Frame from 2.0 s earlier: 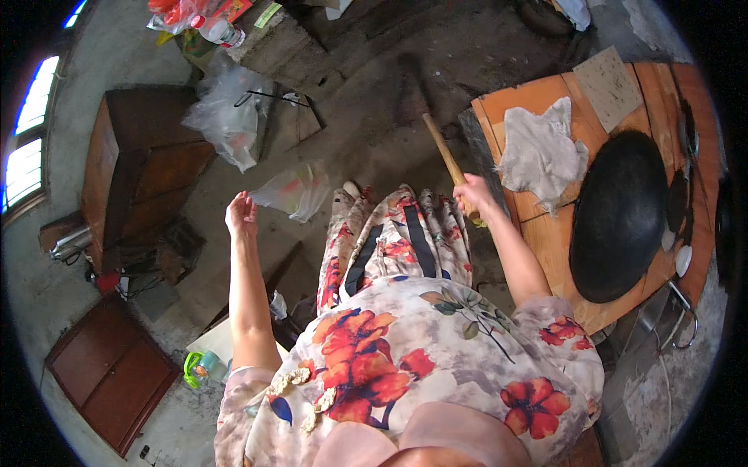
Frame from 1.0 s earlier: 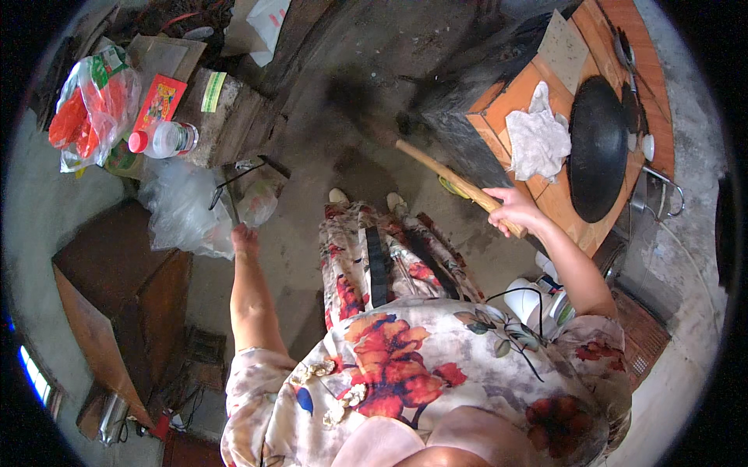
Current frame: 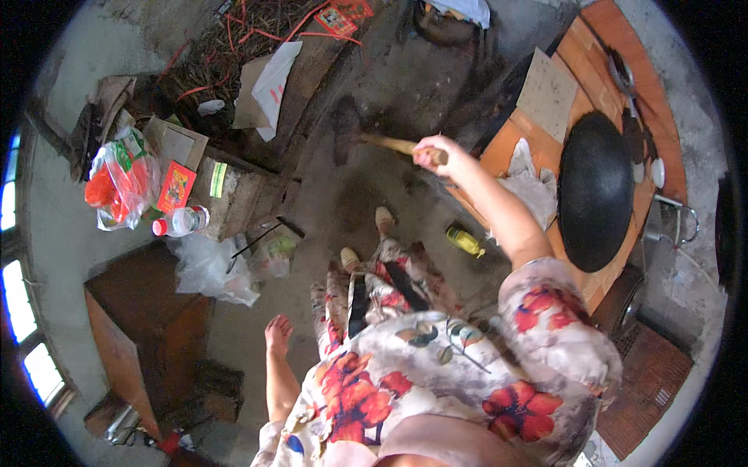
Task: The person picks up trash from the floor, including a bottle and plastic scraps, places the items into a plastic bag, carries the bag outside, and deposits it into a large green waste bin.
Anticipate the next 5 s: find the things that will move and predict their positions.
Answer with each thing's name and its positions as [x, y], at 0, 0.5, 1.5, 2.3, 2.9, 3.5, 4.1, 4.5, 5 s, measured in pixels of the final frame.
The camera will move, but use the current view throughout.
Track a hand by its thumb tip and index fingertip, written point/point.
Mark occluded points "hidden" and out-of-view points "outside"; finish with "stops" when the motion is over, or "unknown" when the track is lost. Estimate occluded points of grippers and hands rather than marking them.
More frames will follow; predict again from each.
wooden-handled broom: [386, 142] [394, 101] [389, 165] [411, 200] [395, 243] [314, 325] [283, 293] [290, 296] [254, 334]
large clear plastic trash bag: [214, 269] [214, 269] [214, 269] [214, 269] [214, 269] [214, 269] [214, 269] [214, 269] [192, 267]
left hand: [279, 316]/[282, 317] [303, 313]/[306, 312] [284, 331]/[287, 329] [292, 337]/[294, 335] [358, 357]/[359, 356] [323, 348]/[320, 346] [223, 313]/[199, 296] [211, 268]/[190, 243] [180, 287]/[177, 284]
right hand: [417, 142]/[418, 147] [417, 117]/[413, 122] [399, 205]/[401, 202] [437, 239]/[437, 234] [453, 269]/[445, 259] [368, 312]/[351, 281] [340, 321]/[341, 299] [320, 381]/[336, 346] [290, 414]/[297, 374]

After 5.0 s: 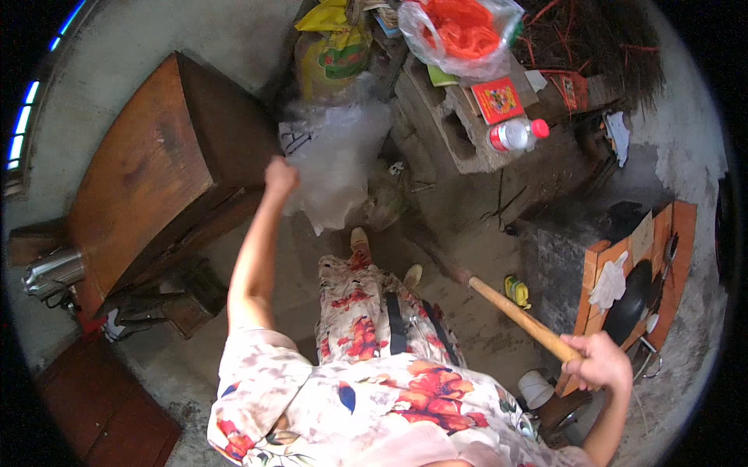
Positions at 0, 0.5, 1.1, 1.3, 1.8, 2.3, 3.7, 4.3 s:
wooden-handled broom: [485, 291] [446, 258] [394, 198] [380, 175] [394, 152] [381, 134] hidden [440, 196]
large clear plastic trash bag: [334, 160] [296, 140] [260, 113] [309, 135] [336, 181] [319, 174] [297, 227] [314, 217]
left hand: [289, 169]/[284, 163] [143, 56]/[148, 54] unknown
right hand: [569, 371]/[565, 338] [576, 346]/[558, 329] [515, 233]/[509, 237] [426, 188]/[436, 185] [420, 139]/[418, 127] [414, 93]/[416, 92] [317, 172]/[305, 137] [310, 144]/[311, 145]

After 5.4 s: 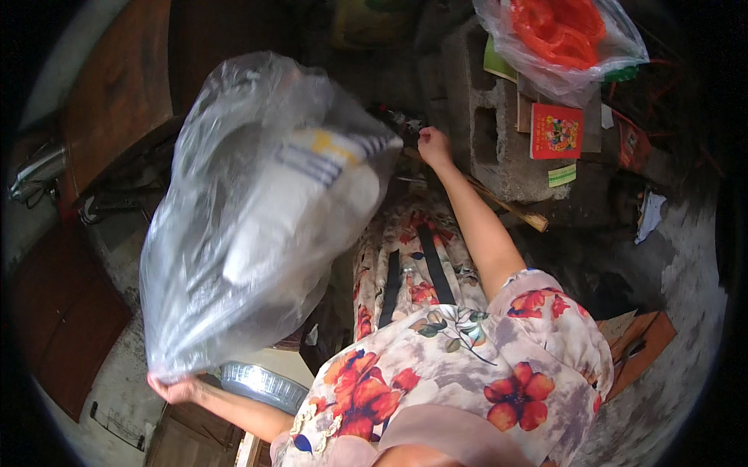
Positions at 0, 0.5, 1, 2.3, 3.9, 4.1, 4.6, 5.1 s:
large clear plastic trash bag: [263, 210] [282, 229] [294, 227] [286, 157] stops
clear plastic bottle with red and white label: [404, 121] [397, 115] hidden [465, 340] [540, 421] [546, 420] [548, 426] [541, 417]
red bottle cap: hidden [387, 110] hidden [491, 380] [463, 450] [469, 451] [475, 450] [491, 438]
left hand: [152, 377]/[147, 368] [229, 316]/[230, 320] [289, 312]/[279, 307] [446, 331]/[465, 331] [542, 416]/[550, 416] [551, 417]/[553, 419] [552, 424]/[552, 425] [539, 416]/[545, 411]
right hand: [420, 137]/[421, 132] [405, 132]/[406, 130] [410, 117]/[407, 110] [484, 349]/[487, 346] [456, 437]/[456, 434] [463, 439]/[463, 436] [468, 435]/[468, 434] [489, 432]/[490, 429]

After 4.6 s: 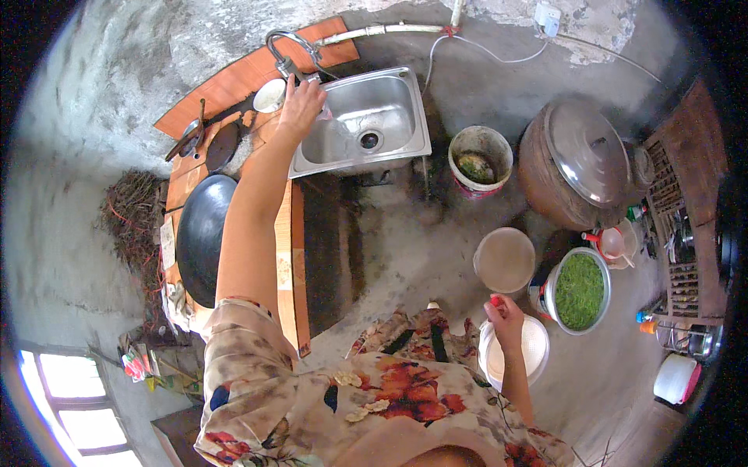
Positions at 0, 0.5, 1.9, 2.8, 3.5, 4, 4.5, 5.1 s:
large clear plastic trash bag: [285, 422] [285, 422] [285, 422] [285, 422] [217, 464] [213, 463] [211, 448] [201, 435]
clear plastic bottle with red and white label: [319, 110] [322, 153] [211, 425] [210, 429] hidden hidden hidden hidden
red bottle cap: [496, 300] [447, 252] [206, 409] [202, 420] hidden hidden hidden hidden
left hand: [313, 107]/[320, 95] [323, 163]/[306, 161] [214, 431]/[206, 431] outside outside outside [213, 453]/[213, 457] [201, 448]/[202, 447]
right hand: [488, 305]/[493, 298] [440, 260]/[441, 253] [205, 409]/[209, 409] [203, 422]/[204, 419] [230, 446]/[232, 443] [244, 430]/[241, 424] [212, 450]/[215, 453] [188, 373]/[190, 367]

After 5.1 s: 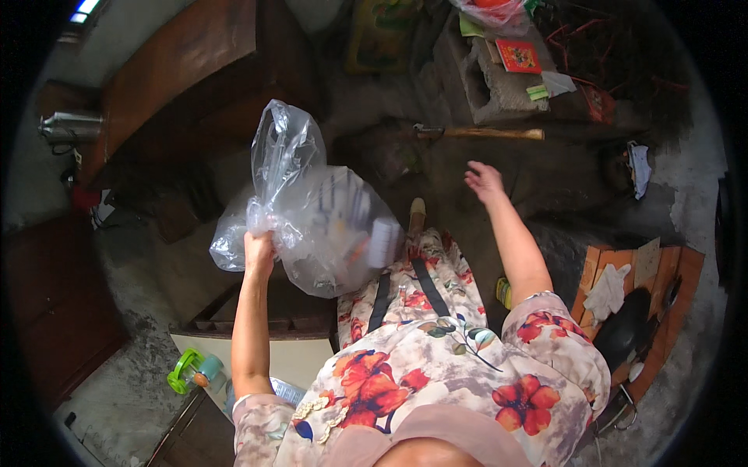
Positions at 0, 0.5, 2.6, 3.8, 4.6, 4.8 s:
large clear plastic trash bag: [316, 219] [309, 114] [352, 89] [387, 33] [370, 44] [364, 52]
left hand: [269, 222]/[274, 221] [248, 66]/[254, 61] [352, 71]/[350, 68] [355, 39]/[360, 59] [320, 40]/[324, 50] [342, 119]/[342, 124]
right hand: [468, 164]/[473, 163] [499, 138]/[496, 141] [463, 197]/[461, 196] [379, 34]/[377, 35] [518, 165]/[527, 170] [517, 140]/[518, 142]

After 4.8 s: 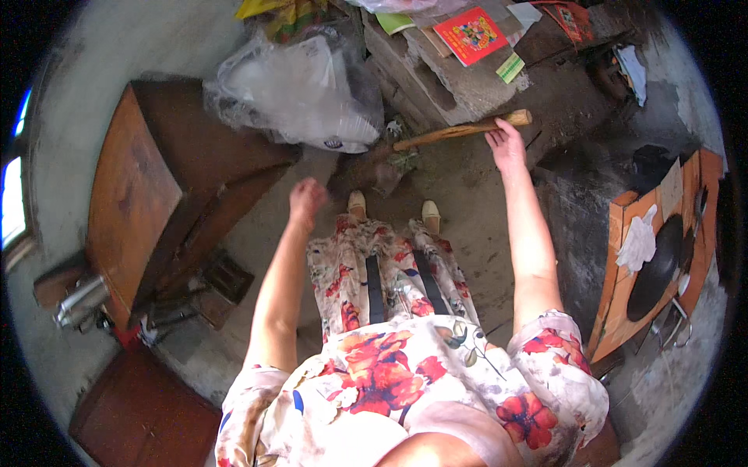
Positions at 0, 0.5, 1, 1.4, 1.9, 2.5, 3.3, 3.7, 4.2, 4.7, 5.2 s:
wooden-handled broom: [418, 140] [375, 158] [392, 128] stops
black metal fire tongs: hidden hidden [515, 162] [515, 162] [515, 162] [515, 162] [515, 162] [515, 162] [561, 150] [566, 152] [566, 152]
left hand: [310, 180]/[313, 181] [336, 300]/[340, 296] [354, 271]/[358, 268] [351, 232]/[353, 229] [448, 224]/[449, 223] [518, 161]/[518, 167] [513, 157]/[514, 158] [509, 162]/[509, 164] [517, 166]/[517, 167] [511, 174]/[510, 173] [512, 183]/[506, 182]
right hand: [499, 122]/[501, 120] [388, 119]/[392, 122] [412, 124]/[418, 120] [515, 290]/[517, 283] [518, 303]/[519, 306] [537, 237]/[536, 237] [501, 195]/[506, 196] [518, 171]/[530, 173] [568, 165]/[573, 159] [565, 174]/[567, 167] [533, 190]/[533, 193]

